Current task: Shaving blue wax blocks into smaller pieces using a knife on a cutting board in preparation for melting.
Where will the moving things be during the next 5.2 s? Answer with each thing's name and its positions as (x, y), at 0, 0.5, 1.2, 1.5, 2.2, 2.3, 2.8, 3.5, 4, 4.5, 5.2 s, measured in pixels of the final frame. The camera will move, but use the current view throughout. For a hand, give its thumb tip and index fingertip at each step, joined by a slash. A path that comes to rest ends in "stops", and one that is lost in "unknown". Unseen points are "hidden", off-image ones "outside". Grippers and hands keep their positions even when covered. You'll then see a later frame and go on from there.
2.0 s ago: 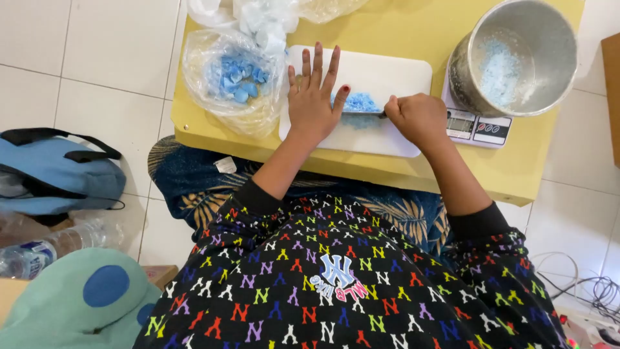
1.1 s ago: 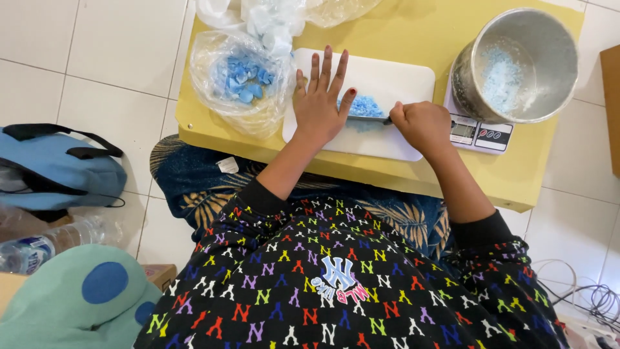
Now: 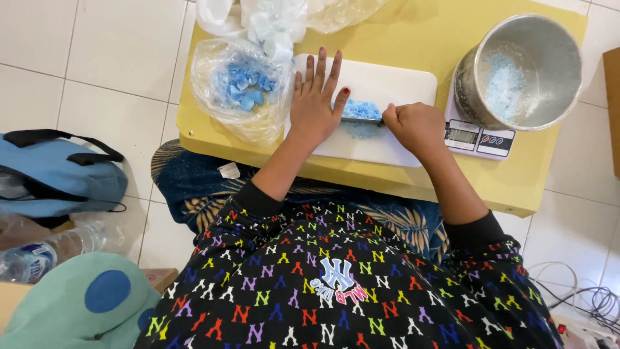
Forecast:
red-handled kitchen knife: (372, 121) (370, 113) (370, 105) (374, 97) (369, 104) (369, 105) (370, 108) (372, 117) (373, 124) (368, 121) (369, 115)
left hand: (350, 89)/(338, 54) (347, 81)/(333, 46) (345, 71)/(333, 36) (348, 59)/(337, 23) (342, 70)/(329, 35) (342, 72)/(329, 36) (343, 73)/(329, 38) (347, 83)/(332, 47) (349, 92)/(336, 55) (297, 86)/(307, 57) (288, 101)/(292, 97)
right hand: (392, 106)/(406, 134) (390, 99)/(406, 127) (391, 90)/(407, 119) (396, 80)/(413, 106) (392, 88)/(405, 114) (391, 90)/(407, 118) (394, 92)/(408, 119) (394, 102)/(408, 130) (395, 111)/(408, 140) (401, 110)/(414, 139) (400, 113)/(399, 144)

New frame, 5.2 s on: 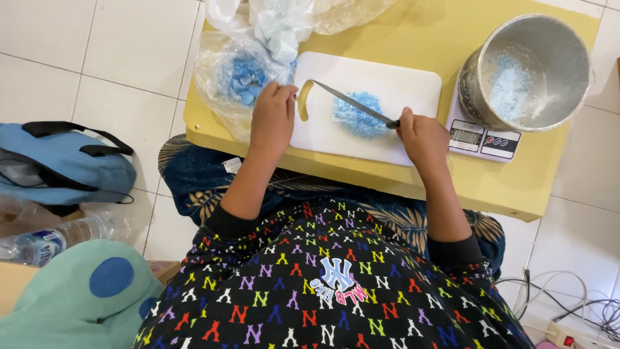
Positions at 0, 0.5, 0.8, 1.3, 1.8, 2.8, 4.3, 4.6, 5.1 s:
red-handled kitchen knife: (372, 113) (372, 112) (375, 108) (386, 104) (394, 108) (490, 112) (523, 119) (463, 88) (501, 93)
white cutting board: (364, 110) (364, 109) (363, 110) (366, 110) (354, 112) (428, 63) (461, 51) stops
pile of chopped blue wax: (359, 114) (359, 114) (360, 115) (368, 119) (359, 123) (443, 79) (509, 53) (524, 53) (527, 64)
left hand: (292, 98)/(296, 93) (298, 99)/(287, 93) (298, 98)/(286, 92) (304, 98)/(296, 94) (283, 100)/(279, 87) (326, 54)/(322, 32) (385, 21)/(381, 0) (387, 20)/outside (385, 16)/outside
right hand: (403, 112)/(402, 143) (400, 108)/(399, 140) (404, 105)/(399, 139) (415, 106)/(405, 140) (405, 150)/(401, 144) (485, 158)/(462, 152) (538, 160)/(512, 169) (482, 124)/(461, 142) (511, 127)/(488, 142)

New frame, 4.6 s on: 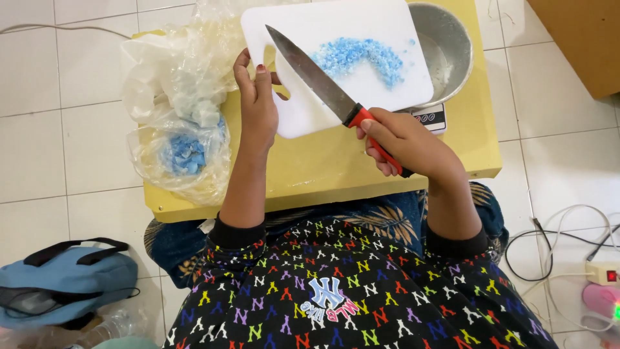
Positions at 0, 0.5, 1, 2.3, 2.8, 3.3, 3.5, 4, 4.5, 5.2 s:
red-handled kitchen knife: (337, 99) (374, 89) (379, 92) (404, 73) (340, 113) (402, 95) (428, 91) (417, 77) (383, 112) (432, 96)
white cutting board: (337, 64) (335, 63) (335, 64) (329, 64) (331, 63) (329, 63) (326, 63) (326, 63) (327, 63) (319, 65)
pile of chopped blue wax: (358, 58) (376, 62) (380, 60) (414, 57) (408, 56) (405, 53) hidden hidden hidden hidden
left hand: (258, 69)/(255, 52) (255, 66)/(251, 50) (256, 64)/(251, 47) (252, 67)/(243, 47) (251, 67)/(246, 47) (251, 67)/(246, 48) (251, 66)/(242, 47) (249, 69)/(243, 47) (249, 69)/(243, 48) (241, 72)/(234, 51)
right hand: (365, 121)/(361, 141) (395, 114)/(386, 132) (399, 114)/(392, 133) (418, 97)/(408, 117) (366, 138)/(361, 156) (420, 117)/(411, 138) (442, 114)/(433, 133) (429, 99)/(421, 118) (403, 135)/(395, 155) (444, 120)/(433, 139)

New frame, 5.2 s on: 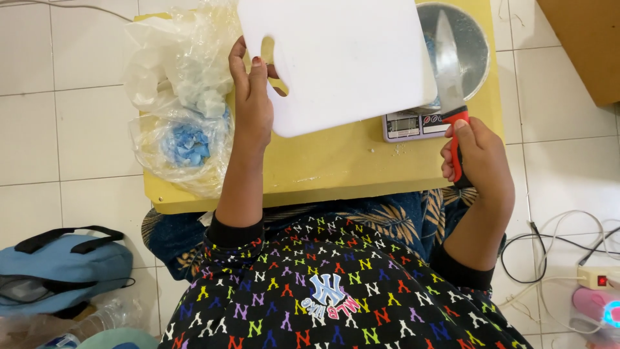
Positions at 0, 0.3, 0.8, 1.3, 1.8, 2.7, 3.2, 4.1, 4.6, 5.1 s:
red-handled kitchen knife: (451, 97) (433, 98) (447, 85) (352, 126) (339, 128) (328, 118) (319, 125) (286, 139) stops
white cutting board: (337, 58) (329, 58) (319, 78) (293, 128) (306, 128) stops
clear plastic bag of pale wax pieces: (199, 66) (199, 66) (199, 66) (199, 66) (199, 66) (199, 66) (218, 58) (197, 100) (199, 97) (201, 91)
left hand: (256, 62)/(249, 39) (250, 63)/(241, 41) (229, 89)/(227, 70) (215, 142)/(211, 127) (238, 138)/(232, 123) (262, 145)/(263, 125) (231, 70)/(205, 39) (228, 135)/(157, 102) (171, 119)/(168, 125) (195, 97)/(165, 75)
right hand: (461, 122)/(449, 140) (448, 124)/(438, 143) (456, 116)/(442, 128) (369, 161)/(360, 156) (353, 159)/(342, 153) (345, 149)/(345, 139) (337, 154)/(345, 134) (233, 142)/(234, 135) (255, 112)/(228, 91) (211, 134)/(203, 71)

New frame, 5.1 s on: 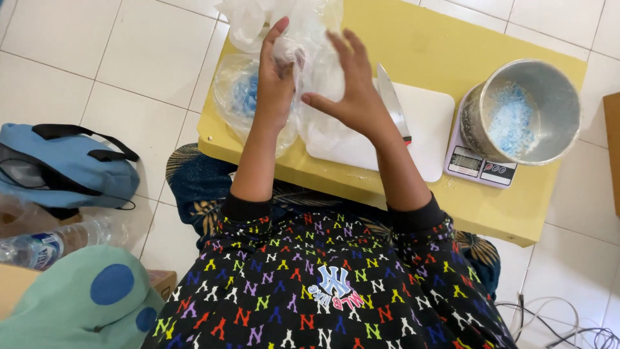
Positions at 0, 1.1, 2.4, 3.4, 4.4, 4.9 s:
clear plastic bag of pale wax pieces: (315, 53) (314, 47) (336, 49) (341, 43) stops
small pale wax block: hidden hidden hidden (324, 39) (347, 85) (370, 123)
left hand: (304, 56)/(288, 23) (288, 53)/(288, 33) (322, 56)/(315, 30) (327, 41)/(326, 32) (349, 87)/(348, 87) (311, 65)/(329, 62)
right hand: (304, 98)/(328, 35) (342, 28)/(346, 23) (362, 89)/(354, 73) (396, 110)/(401, 82) (350, 93)/(349, 81) (368, 127)/(367, 116)

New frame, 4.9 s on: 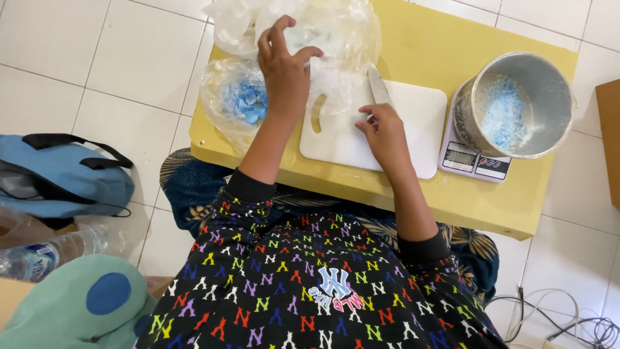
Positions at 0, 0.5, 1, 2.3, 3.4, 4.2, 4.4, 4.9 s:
red-handled kitchen knife: (382, 97) (382, 97) (382, 97) (382, 97) (382, 97) (391, 124) (389, 127) (400, 126)
clear plastic bag of pale wax pieces: (327, 39) (307, 41) (298, 41) (299, 39) (308, 43) stops
left hand: (300, 62)/(318, 58) (274, 41)/(285, 22) (268, 10)/outside (276, 54)/(296, 37) (308, 77)/(289, 63) (367, 129)/(366, 103) (370, 135)/(373, 113) (365, 141)/(370, 115)
right hand: (360, 123)/(359, 112) (337, 27)/(342, 26) (324, 34)/(339, 33) (334, 8)/(328, 12) (370, 85)/(370, 54) (388, 159)/(410, 135) (396, 161)/(408, 142) (401, 148)/(414, 152)

